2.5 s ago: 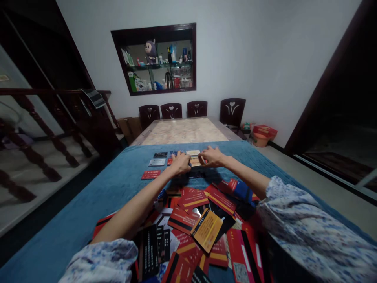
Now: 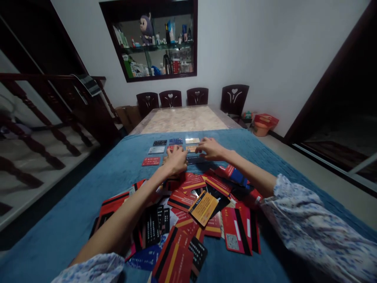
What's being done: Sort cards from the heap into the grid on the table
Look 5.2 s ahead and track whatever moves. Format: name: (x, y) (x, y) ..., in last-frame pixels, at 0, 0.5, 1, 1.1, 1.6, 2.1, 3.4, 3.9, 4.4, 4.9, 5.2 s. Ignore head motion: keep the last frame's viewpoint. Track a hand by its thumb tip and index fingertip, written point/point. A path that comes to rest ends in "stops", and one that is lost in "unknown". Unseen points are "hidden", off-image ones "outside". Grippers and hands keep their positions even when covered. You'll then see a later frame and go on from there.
orange-gold VIP card: (204, 208) (204, 208) (204, 209) (204, 210) (205, 210) (203, 193) (193, 178) (193, 185) stops
left hand: (186, 163)/(187, 157) (187, 184)/(191, 182) (206, 218)/(201, 207) (209, 226)/(203, 208) (204, 224)/(203, 212) (189, 202)/(195, 201) (181, 189)/(189, 186) (184, 190)/(190, 187) (180, 189)/(188, 183) (181, 187)/(186, 180) (185, 193)/(187, 177)
right hand: (202, 155)/(196, 154) (208, 182)/(203, 184) (211, 198)/(203, 197) (210, 199)/(203, 198) (212, 203)/(205, 201) (211, 195)/(208, 199) (200, 175)/(197, 174) (193, 187)/(193, 185) (201, 191)/(192, 177) (204, 192)/(192, 176) (202, 189)/(194, 174)

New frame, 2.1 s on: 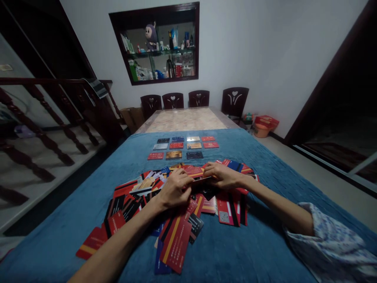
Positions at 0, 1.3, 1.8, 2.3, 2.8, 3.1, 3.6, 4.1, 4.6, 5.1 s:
orange-gold VIP card: (201, 180) (192, 167) (193, 173) (194, 175) (193, 174) (193, 173) (193, 172) (197, 163) (197, 151) (195, 145)
left hand: (189, 187)/(194, 187) (183, 176)/(189, 174) (185, 178)/(190, 175) (181, 178)/(189, 172) (182, 175)/(187, 170) (185, 181)/(188, 168) (186, 180)/(189, 170) (189, 169)/(191, 163) (190, 157)/(190, 154) (189, 150)/(189, 148)
right hand: (208, 182)/(206, 186) (198, 164)/(196, 164) (193, 175)/(193, 174) (200, 179)/(192, 168) (202, 180)/(192, 167) (201, 178)/(194, 165) (201, 179)/(197, 168) (204, 169)/(202, 162) (204, 157)/(202, 152) (201, 149)/(200, 146)

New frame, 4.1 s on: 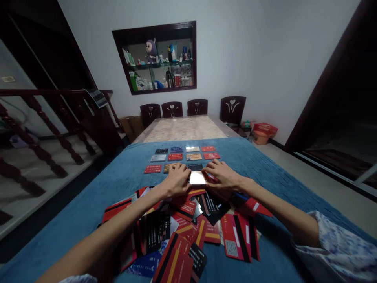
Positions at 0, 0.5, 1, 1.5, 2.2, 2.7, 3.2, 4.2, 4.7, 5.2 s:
orange-gold VIP card: (198, 178) (197, 164) (195, 157) stops
left hand: (189, 184)/(191, 178) (190, 170)/(190, 166) (189, 162)/(189, 159) (187, 161)/(189, 158) (187, 162)/(188, 158) (186, 160)/(189, 156) (186, 170)/(189, 169) (188, 197)/(188, 197) (187, 196)/(188, 196) (180, 185)/(185, 186)
right hand: (206, 184)/(203, 176) (206, 170)/(203, 165) (202, 160)/(201, 157) (202, 160)/(199, 157) (201, 159)/(199, 159) (200, 158)/(198, 155) (200, 167)/(197, 165) (202, 196)/(195, 189) (204, 194)/(196, 191) (198, 181)/(195, 184)

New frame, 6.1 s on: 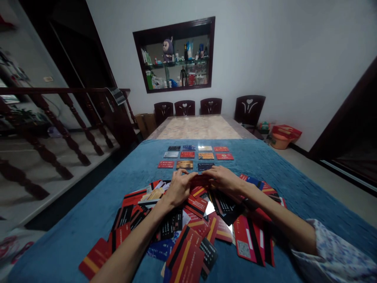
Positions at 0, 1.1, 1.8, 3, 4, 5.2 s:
red card with yellow stripe: (200, 179) (199, 176) (198, 171) (170, 167) (165, 165) (164, 165)
left hand: (188, 183)/(199, 174) (187, 180)/(193, 168) (188, 177)/(195, 163) (161, 173)/(166, 166) (159, 169)/(163, 166) (159, 170)/(162, 167)
right hand: (210, 182)/(201, 176) (204, 181)/(200, 169) (204, 176)/(200, 165) (178, 173)/(179, 167) (172, 169)/(174, 165) (171, 168)/(172, 165)

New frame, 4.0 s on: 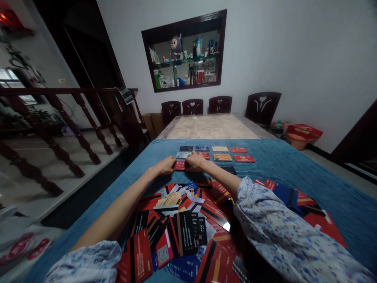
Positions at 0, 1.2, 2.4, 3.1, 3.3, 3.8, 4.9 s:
red card with yellow stripe: hidden hidden (217, 193) (219, 192) (218, 191) (218, 191) (217, 185)
left hand: (172, 170)/(176, 166) (171, 171)/(174, 168) (187, 180)/(194, 175) (220, 200)/(214, 199) (222, 204)/(214, 201) (219, 204)/(215, 200) (203, 191)/(214, 179)
right hand: (186, 171)/(187, 166) (185, 169)/(185, 166) (224, 183)/(219, 179) (234, 195)/(218, 187) (232, 195)/(218, 190) (231, 194)/(219, 190) (228, 185)/(218, 178)

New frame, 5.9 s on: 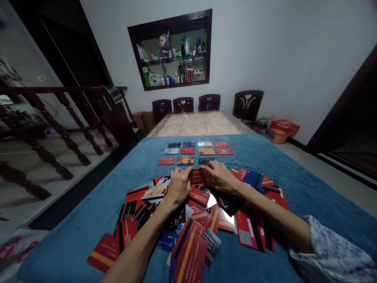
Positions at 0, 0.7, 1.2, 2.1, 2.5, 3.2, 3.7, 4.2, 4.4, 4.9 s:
red card with yellow stripe: (199, 176) (198, 175) (197, 177) (188, 174) (179, 168) (167, 160) stops
left hand: (187, 178)/(193, 171) (191, 183)/(192, 171) (190, 186)/(192, 174) (178, 180)/(183, 174) (168, 173)/(174, 166) (159, 165)/(163, 161) (158, 165)/(163, 163) (158, 165)/(162, 164) (159, 165)/(162, 163) (158, 164)/(162, 161)
right hand: (207, 180)/(199, 168) (206, 182)/(200, 169) (206, 184)/(201, 173) (196, 181)/(196, 171) (184, 174)/(186, 166) (173, 165)/(174, 160) stops

